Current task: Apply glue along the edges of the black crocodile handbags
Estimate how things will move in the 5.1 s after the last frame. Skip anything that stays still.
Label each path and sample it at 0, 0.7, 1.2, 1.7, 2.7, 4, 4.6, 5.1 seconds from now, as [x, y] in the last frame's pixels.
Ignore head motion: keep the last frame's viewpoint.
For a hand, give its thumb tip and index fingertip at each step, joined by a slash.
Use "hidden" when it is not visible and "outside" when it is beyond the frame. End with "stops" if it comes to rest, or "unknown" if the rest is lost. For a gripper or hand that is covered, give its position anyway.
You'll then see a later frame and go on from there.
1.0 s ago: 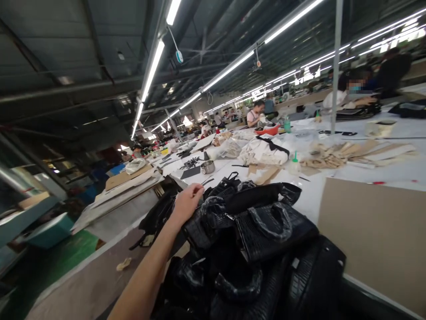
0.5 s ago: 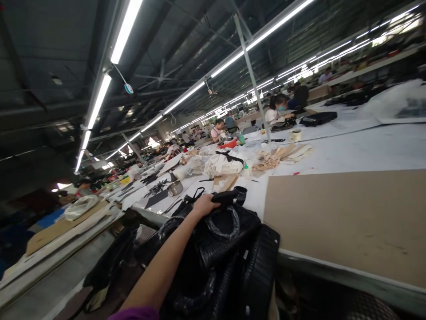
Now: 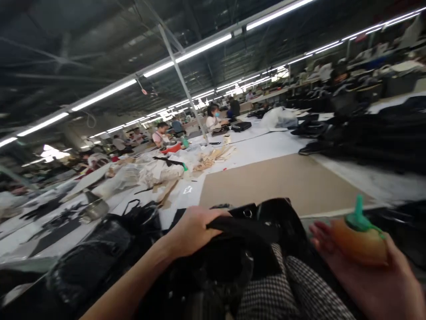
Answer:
amber glue bottle with green nozzle: [359, 240] [323, 240] outside outside outside [421, 312] outside outside
black crocodile handbag: [230, 253] [294, 309] [272, 282] [297, 304] [298, 311] [299, 310] [299, 309] [303, 304]
left hand: [225, 229]/[233, 224] [334, 304]/[361, 301] [271, 232]/[276, 231] [293, 252]/[297, 249] [295, 254]/[301, 254] [296, 255]/[302, 256] [297, 256]/[303, 256] [294, 253]/[299, 252]
right hand: [392, 239]/[340, 228] [336, 232]/[325, 235] outside/[419, 255] outside outside/[409, 303] [413, 309]/[417, 289] outside outside

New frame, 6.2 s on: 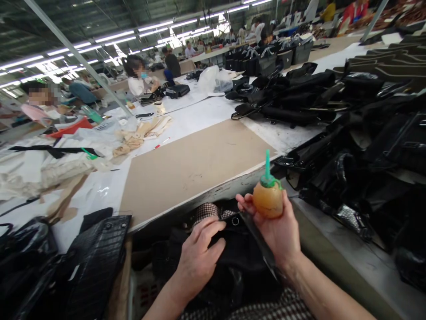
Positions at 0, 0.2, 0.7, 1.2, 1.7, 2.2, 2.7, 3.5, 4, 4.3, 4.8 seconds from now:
amber glue bottle with green nozzle: [268, 197] [250, 200] [310, 220] [293, 234] [280, 245] [272, 241] [273, 241] [277, 247] [278, 246] [269, 241] [270, 243]
black crocodile handbag: [225, 262] [217, 275] [209, 246] [188, 304] [190, 307] [189, 308] [188, 305] [188, 311] [187, 315] stops
left hand: [216, 239]/[224, 238] [227, 259]/[251, 252] [194, 218]/[197, 215] [195, 319]/[201, 310] [202, 313]/[209, 314] [201, 311]/[206, 316] [201, 304]/[206, 308] [198, 315]/[204, 316] outside/[204, 319] [197, 318]/[204, 317] [196, 317]/[204, 318]
right hand: [280, 189]/[255, 194] [262, 193]/[241, 197] [315, 215]/[304, 200] unknown

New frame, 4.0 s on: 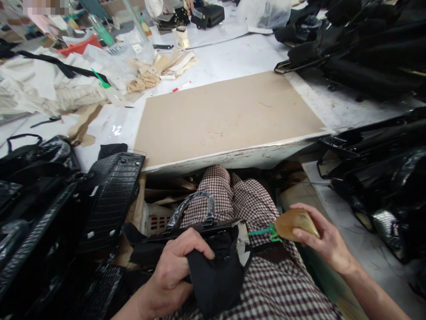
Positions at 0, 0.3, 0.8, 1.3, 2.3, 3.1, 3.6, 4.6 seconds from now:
amber glue bottle with green nozzle: [294, 225] [287, 218] [287, 220] [289, 225] [293, 232] [297, 246] [295, 238] [296, 237]
black crocodile handbag: [194, 258] [194, 257] [193, 258] [194, 259] [188, 265] [187, 266] stops
left hand: [205, 266]/[212, 267] [204, 263]/[212, 266] [204, 263]/[212, 267] [203, 264]/[212, 267] [209, 287]/[209, 289] [212, 293]/[210, 290] [210, 291]/[211, 287] [204, 286]/[212, 287]
right hand: [292, 229]/[292, 209] [285, 225]/[289, 205] [285, 226]/[287, 206] [287, 229]/[288, 209] [291, 229]/[291, 215] [293, 235]/[286, 224] [293, 230]/[291, 220] [294, 237]/[297, 221]

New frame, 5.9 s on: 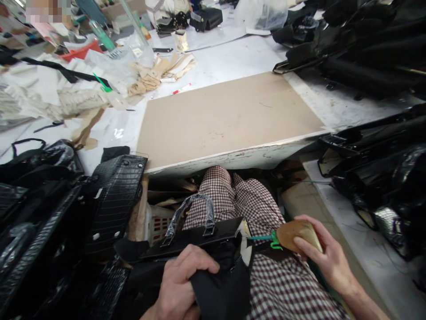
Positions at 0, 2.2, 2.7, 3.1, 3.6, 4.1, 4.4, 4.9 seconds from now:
amber glue bottle with green nozzle: [296, 237] hidden hidden hidden [322, 227] [302, 210] [299, 207] [303, 227]

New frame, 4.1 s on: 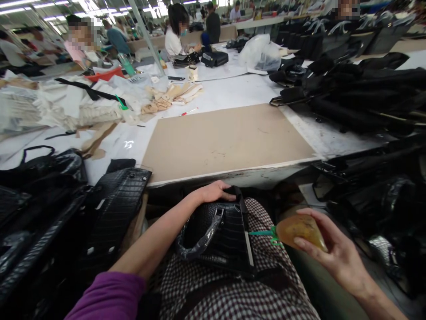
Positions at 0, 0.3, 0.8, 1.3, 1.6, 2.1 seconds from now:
amber glue bottle with green nozzle: [299, 232] [296, 229] [300, 250] [302, 244] [303, 248] [305, 259]
right hand: [295, 237]/[299, 214] [293, 236]/[296, 213] [296, 255]/[292, 229] [301, 251]/[302, 226] [300, 254]/[300, 230] [301, 259]/[299, 239]

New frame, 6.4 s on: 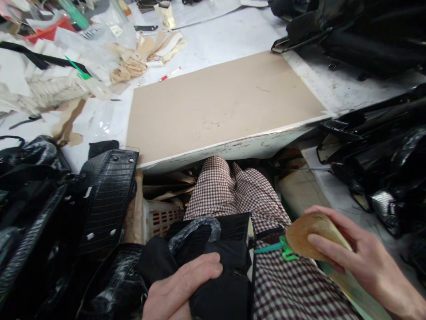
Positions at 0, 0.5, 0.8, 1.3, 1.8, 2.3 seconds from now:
amber glue bottle with green nozzle: [315, 237] [316, 251] [315, 247] [316, 243] [312, 235] [316, 238]
left hand: [196, 298]/[213, 273] [200, 298]/[217, 277] [204, 294]/[222, 278] [202, 297]/[218, 279] [203, 288]/[216, 274] [200, 292]/[216, 276]
right hand: [308, 234]/[306, 215] [306, 242]/[301, 221] [308, 238]/[303, 219] [309, 238]/[307, 218] [305, 234]/[305, 215] [313, 229]/[304, 214]

